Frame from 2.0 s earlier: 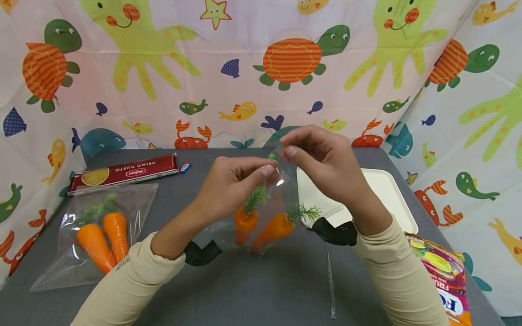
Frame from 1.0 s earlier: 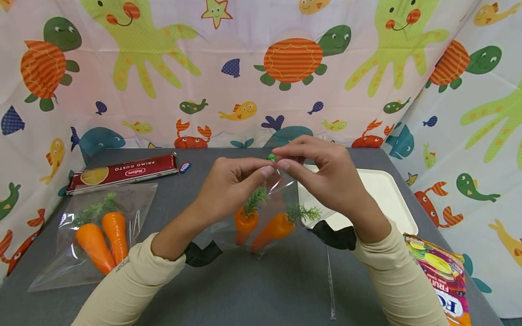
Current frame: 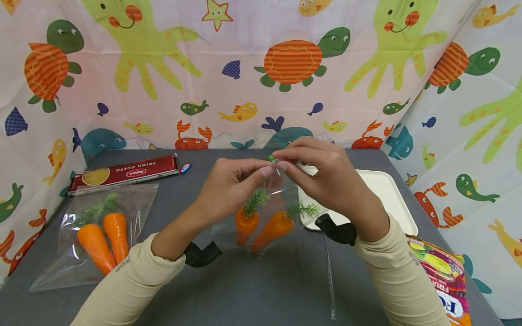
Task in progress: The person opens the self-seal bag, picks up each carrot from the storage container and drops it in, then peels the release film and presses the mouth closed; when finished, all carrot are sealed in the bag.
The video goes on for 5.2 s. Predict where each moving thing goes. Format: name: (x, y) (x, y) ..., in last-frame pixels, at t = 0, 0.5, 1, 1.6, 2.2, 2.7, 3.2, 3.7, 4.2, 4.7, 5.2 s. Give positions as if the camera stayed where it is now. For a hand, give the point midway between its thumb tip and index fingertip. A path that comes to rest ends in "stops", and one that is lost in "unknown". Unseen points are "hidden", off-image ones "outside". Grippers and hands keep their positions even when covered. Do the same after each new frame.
clear self-seal bag with two carrots: (261, 207) (262, 208) (262, 207) (264, 203) (265, 200) (260, 196) (259, 197) (256, 197) (253, 196) stops
thin clear release film strip: hidden (281, 163) (284, 153) (297, 153) (307, 153) (317, 150) (324, 152) (335, 155) (347, 157) (355, 157) (361, 157)
left hand: (276, 171) (278, 172) (281, 169) (274, 169) (270, 163) (262, 159) (260, 158) (255, 158) (248, 156) (244, 154) (242, 155)
right hand: (279, 166) (286, 159) (290, 149) (317, 127) (320, 130) (334, 130) (346, 133) (363, 139) (381, 140) (389, 141) (406, 140)

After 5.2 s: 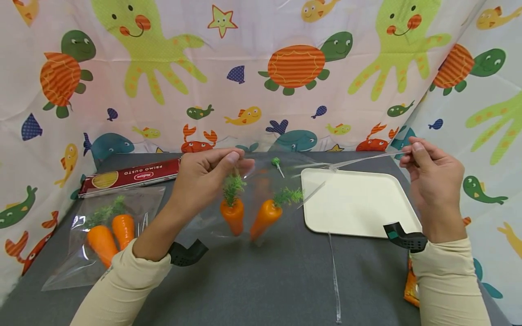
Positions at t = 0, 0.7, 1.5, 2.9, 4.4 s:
thin clear release film strip: (365, 158) (374, 159) (358, 215) (323, 247) (323, 247)
left hand: (246, 156) (247, 155) (239, 155) (248, 161) (231, 166)
right hand: (410, 141) (425, 143) (385, 179) (329, 203) (326, 177)

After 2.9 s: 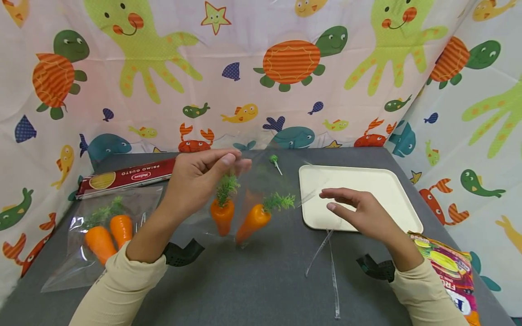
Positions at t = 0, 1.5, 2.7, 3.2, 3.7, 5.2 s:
clear self-seal bag with two carrots: (246, 195) (259, 197) (256, 202) (255, 206) (255, 206) (259, 206)
left hand: (242, 158) (226, 164) (213, 170) (210, 175) (213, 174) (230, 181)
right hand: (326, 199) (322, 174) (311, 169) (312, 173) (311, 175) (307, 167)

